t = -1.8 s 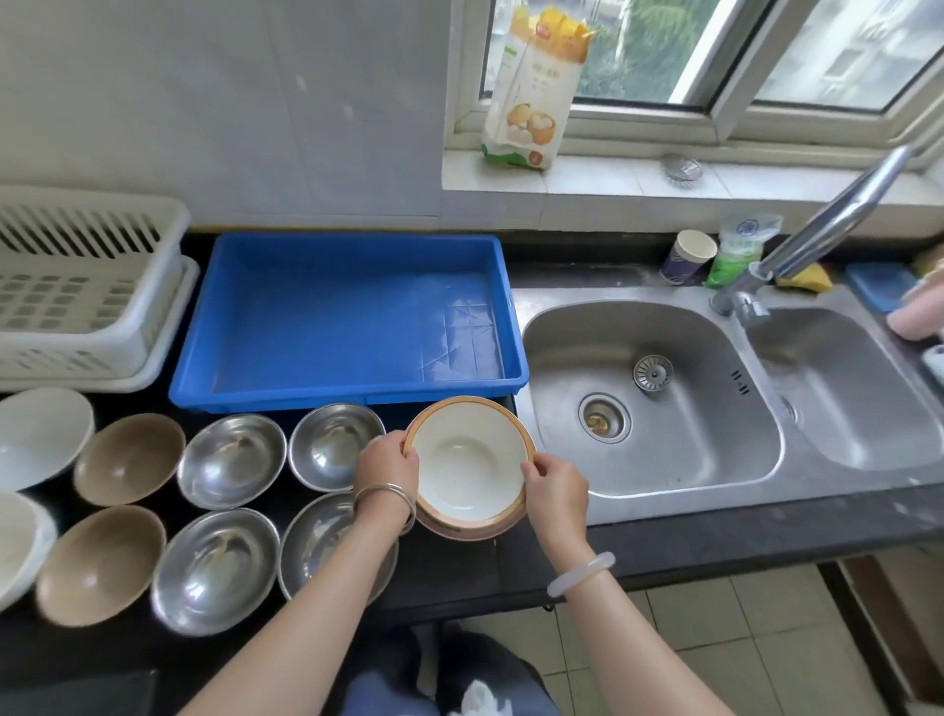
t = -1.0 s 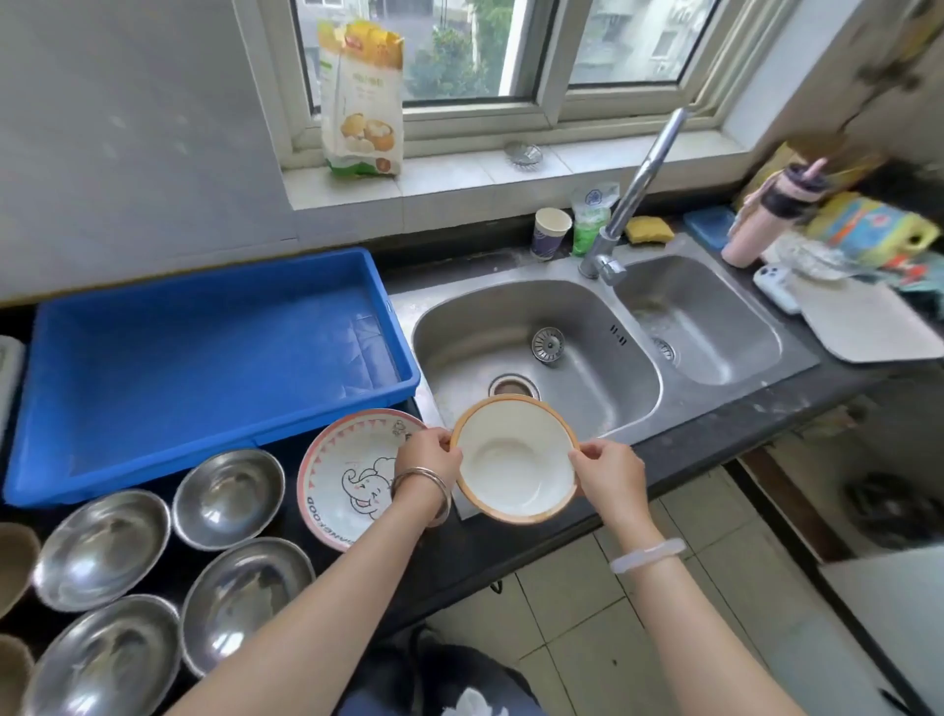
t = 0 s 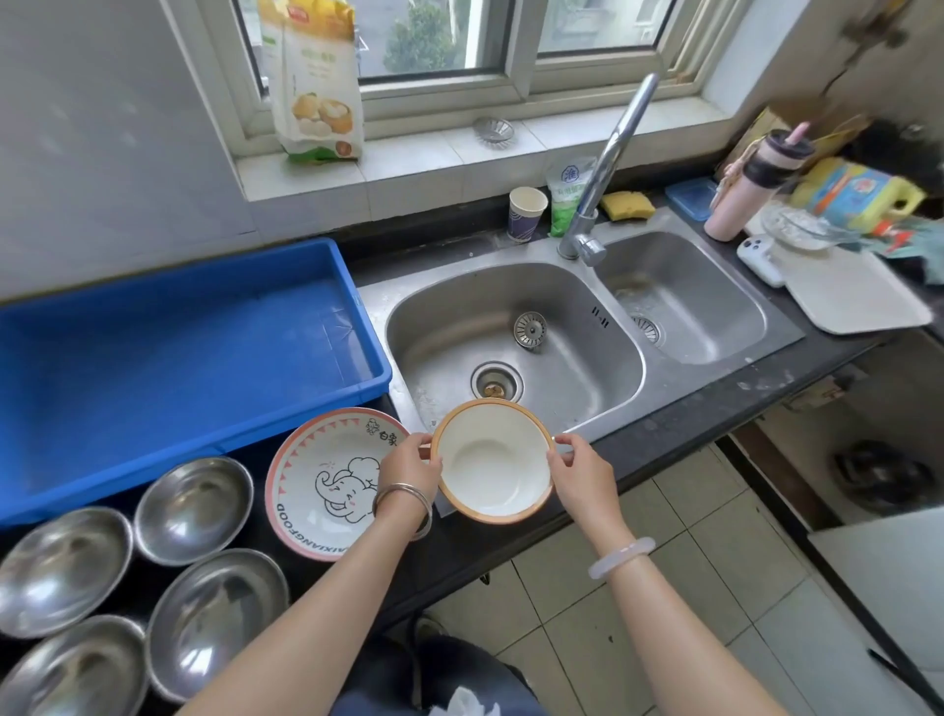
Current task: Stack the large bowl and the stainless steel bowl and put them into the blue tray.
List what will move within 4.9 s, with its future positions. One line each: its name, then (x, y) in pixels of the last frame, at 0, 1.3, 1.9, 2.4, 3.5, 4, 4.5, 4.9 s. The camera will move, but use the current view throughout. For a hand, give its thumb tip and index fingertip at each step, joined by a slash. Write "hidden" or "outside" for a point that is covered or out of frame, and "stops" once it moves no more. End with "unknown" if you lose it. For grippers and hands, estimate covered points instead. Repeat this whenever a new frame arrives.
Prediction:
large elephant-print bowl: (338, 484) (327, 474) (133, 373) (101, 385) (55, 356) (51, 350) (62, 369) (62, 369)
left hand: (438, 451)/(432, 436) (249, 497)/(244, 474) (57, 397)/(52, 383) (41, 417)/(39, 399) (29, 405)/(46, 402) (30, 405)/(42, 396) (144, 393)/(154, 386) (404, 429)/(400, 414)
right hand: (552, 449)/(554, 438) (381, 403)/(376, 414) (238, 336)/(223, 340) (192, 353)/(192, 352) (148, 351)/(139, 357) (150, 338)/(146, 354) (230, 340)/(218, 355) (481, 406)/(475, 391)

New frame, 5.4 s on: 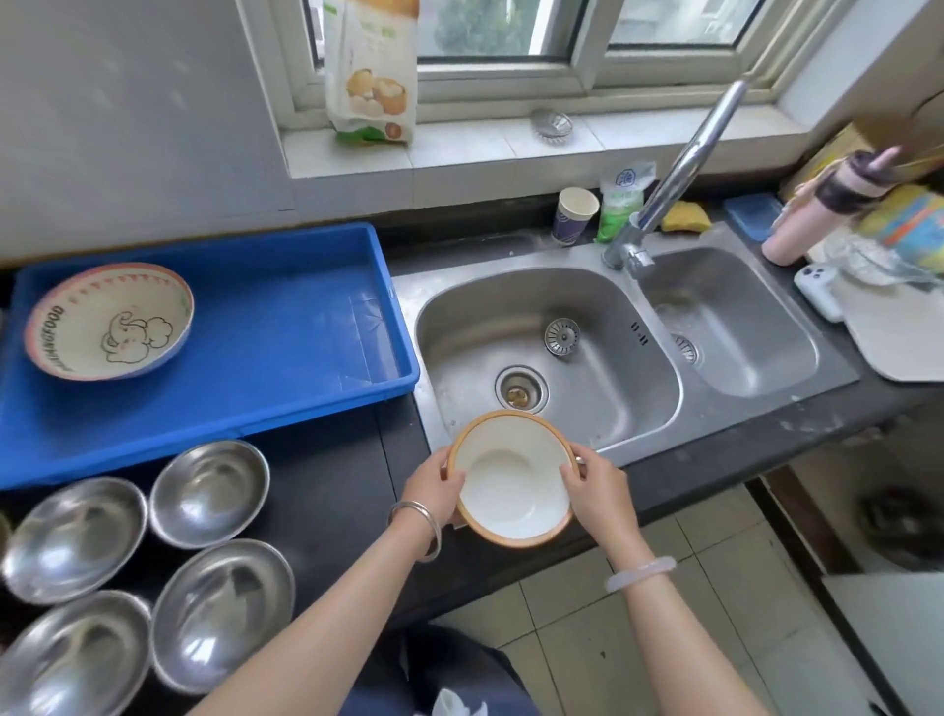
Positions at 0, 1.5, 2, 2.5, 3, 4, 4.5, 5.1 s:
orange-rimmed cream bowl: (513, 478) (101, 304) (112, 313) stops
stainless steel bowl: (208, 493) (208, 493) (208, 493) (208, 493) (208, 493) (250, 477) (255, 517) (266, 516)
stainless steel bowl: (221, 613) (221, 613) (221, 613) (221, 613) (221, 613) (274, 543) (270, 539) (273, 535)
left hand: (460, 464)/(462, 443) (36, 334)/(37, 323) (38, 340)/(42, 326) (36, 355)/(27, 348) (150, 547)/(152, 535) (195, 548)/(201, 534) (207, 537)/(209, 519) (213, 539)/(213, 518)
right hand: (566, 465)/(556, 453) (163, 277)/(162, 289) (162, 285)/(161, 293) (155, 279)/(164, 281) (256, 413)/(249, 412) (313, 454)/(296, 460) (313, 485)/(301, 490) (313, 493)/(323, 481)

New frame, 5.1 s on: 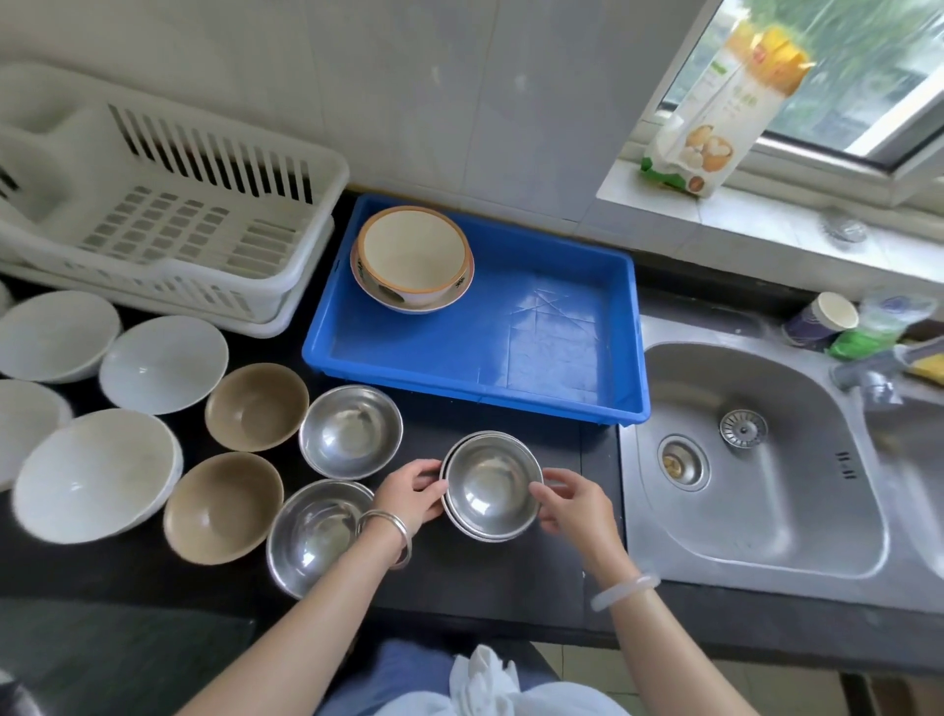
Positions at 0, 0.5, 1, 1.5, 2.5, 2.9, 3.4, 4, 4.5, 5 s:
stainless steel bowl: (493, 484) (502, 449) (534, 318) (524, 292) (514, 267) (517, 275) stops
stainless steel bowl: (484, 502) (496, 473) (525, 345) (515, 318) (509, 291) (520, 295) stops
stainless steel bowl: (351, 431) (351, 431) (351, 431) (351, 431) (351, 431) (351, 431) (351, 431) (360, 431) (334, 487) (367, 515)
stainless steel bowl: (319, 537) (319, 537) (319, 537) (319, 537) (319, 537) (319, 537) (319, 537) (337, 535) (342, 542) (369, 531)
left hand: (444, 483)/(446, 464) (451, 450)/(452, 429) (490, 313)/(488, 311) (491, 301)/(489, 292) (486, 280)/(485, 284) (482, 304)/(469, 304) (380, 462)/(368, 437) (272, 576)/(270, 529) (277, 569)/(272, 549) (302, 537)/(311, 526)
right hand: (532, 482)/(537, 474) (544, 445)/(539, 437) (570, 317)/(568, 319) (554, 290)/(551, 295) (543, 268)/(538, 276) (564, 281)/(552, 288) (433, 419)/(423, 421) (403, 433)/(393, 432) (377, 464)/(366, 463) (404, 481)/(399, 482)

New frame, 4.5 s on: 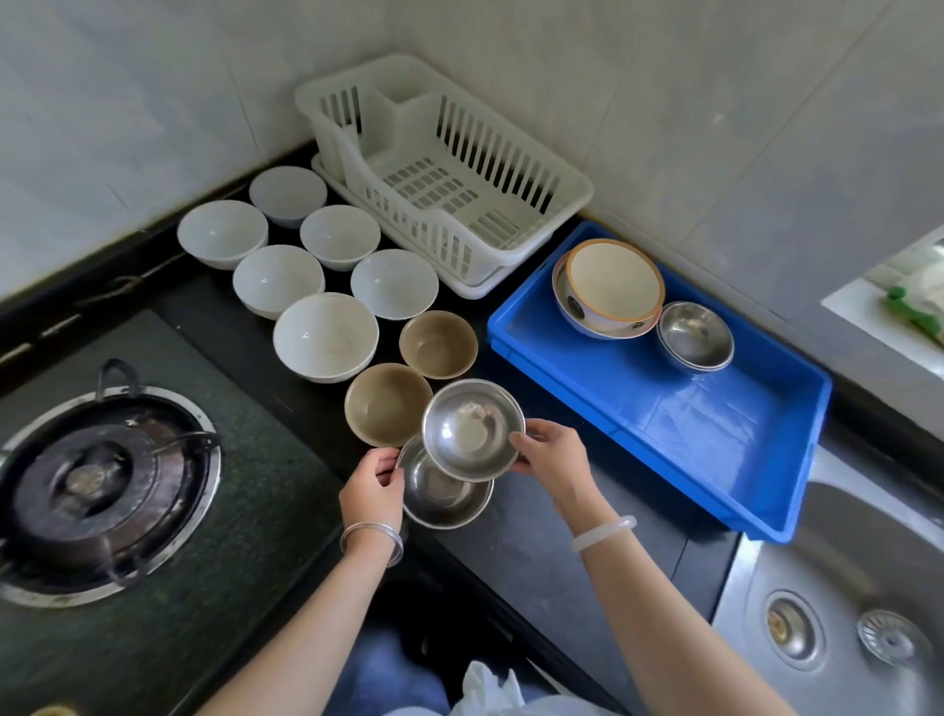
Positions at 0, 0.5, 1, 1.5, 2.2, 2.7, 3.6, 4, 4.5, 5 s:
stainless steel bowl: (474, 430) (484, 469) (478, 476) (562, 411) (715, 332) (710, 329) stops
stainless steel bowl: (444, 484) (467, 489) (476, 485) (559, 420) (710, 340) (705, 337) (701, 344) stops
left hand: (399, 469)/(402, 453) (425, 457)/(434, 455) (433, 464)/(439, 458) (517, 389)/(520, 397) (684, 321)/(683, 324) (682, 328)/(673, 325) (675, 343)/(662, 333) (548, 365)/(544, 350) (370, 435)/(348, 396) (367, 435)/(353, 397)
right hand: (511, 432)/(506, 425) (523, 460)/(520, 457) (511, 471)/(511, 471) (599, 410)/(590, 414) (748, 341)/(738, 346) (742, 336)/(736, 342) (758, 348)/(747, 344) (624, 369)/(610, 371) (461, 360)/(473, 349) (485, 364)/(473, 358)

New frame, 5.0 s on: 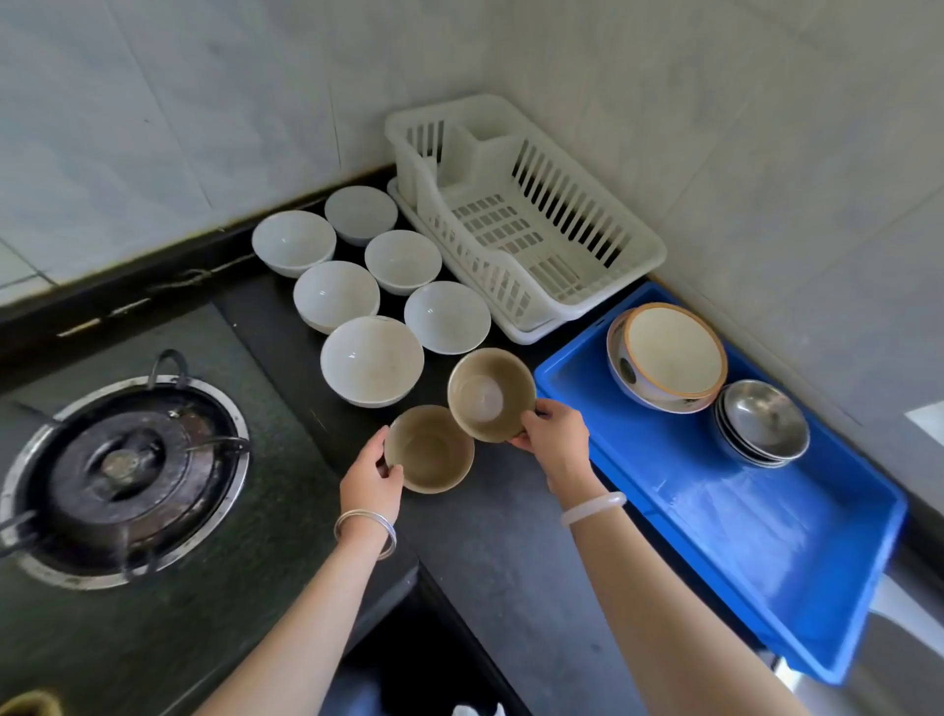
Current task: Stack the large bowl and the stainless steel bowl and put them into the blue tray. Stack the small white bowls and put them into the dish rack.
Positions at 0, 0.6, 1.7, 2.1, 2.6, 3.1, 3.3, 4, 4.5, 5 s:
small brown bowl: (491, 394) (455, 451) (698, 464) (817, 524) (827, 504) (825, 486) stops
small brown bowl: (429, 449) (453, 461) (690, 472) (804, 531) (817, 511) (818, 493) stops
left hand: (394, 468)/(387, 426) (418, 462)/(414, 450) (658, 448)/(658, 437) (776, 517)/(782, 514) (789, 503)/(805, 502) (795, 492)/(812, 492) (795, 493)/(809, 491) (689, 454)/(686, 440) (392, 390)/(382, 362) (350, 386)/(329, 365)
right hand: (526, 417)/(514, 409) (495, 452)/(495, 443) (727, 499)/(718, 473) (823, 573)/(809, 552) (823, 545)/(820, 532) (829, 520)/(819, 505) (838, 518)/(836, 504) (762, 491)/(747, 479) (490, 353)/(496, 350) (478, 341)/(480, 327)

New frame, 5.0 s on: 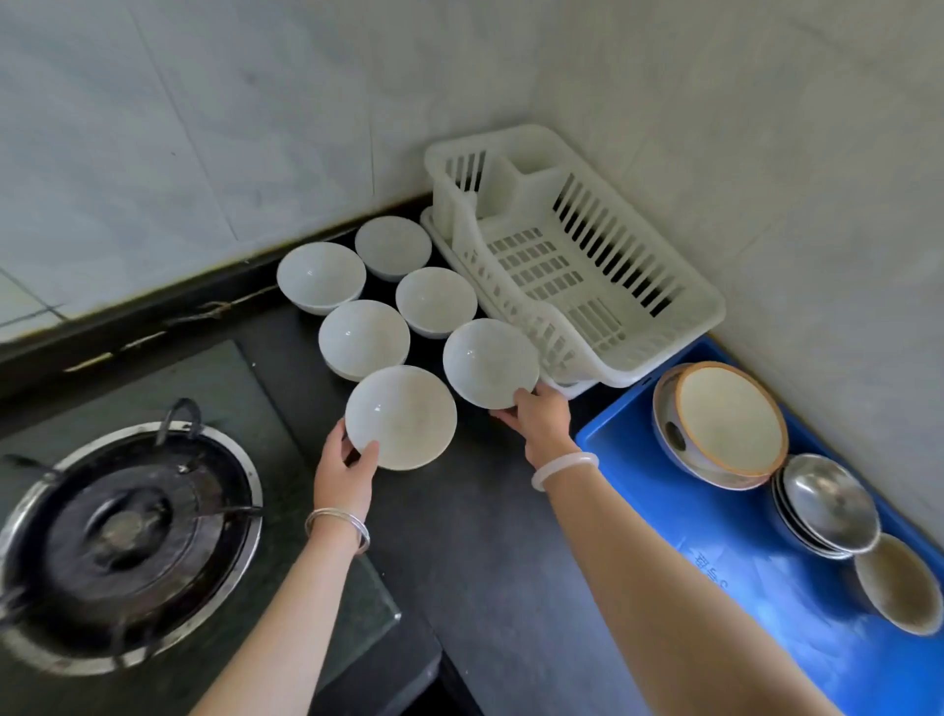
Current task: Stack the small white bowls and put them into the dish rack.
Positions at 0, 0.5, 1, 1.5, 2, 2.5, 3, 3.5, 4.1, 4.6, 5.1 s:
small white bowl: (491, 363) (416, 394) (405, 415) (403, 417) (511, 273) (567, 209) (552, 224) stops
small white bowl: (401, 416) (396, 430) (398, 428) (404, 427) (507, 294) (561, 233) (548, 245) stops
small white bowl: (437, 300) (437, 300) (437, 300) (437, 300) (437, 300) (437, 300) (437, 300) (437, 300) (437, 300) (438, 304) (417, 286)
left hand: (375, 445)/(352, 417) (340, 417)/(347, 402) (362, 435)/(361, 415) (358, 428)/(359, 412) (456, 275)/(468, 265) (525, 214)/(540, 211) (520, 225)/(522, 224) (519, 218)/(523, 225) (437, 265)/(435, 256) (335, 359)/(312, 328) (331, 356)/(322, 335)
right hand: (515, 397)/(516, 380) (466, 402)/(459, 402) (451, 412)/(451, 408) (445, 426)/(438, 412) (555, 288)/(550, 286) (598, 224)/(594, 232) (587, 220)/(580, 239) (597, 220)/(583, 239) (509, 250)/(496, 259) (455, 330)/(456, 330) (447, 306)/(437, 295)

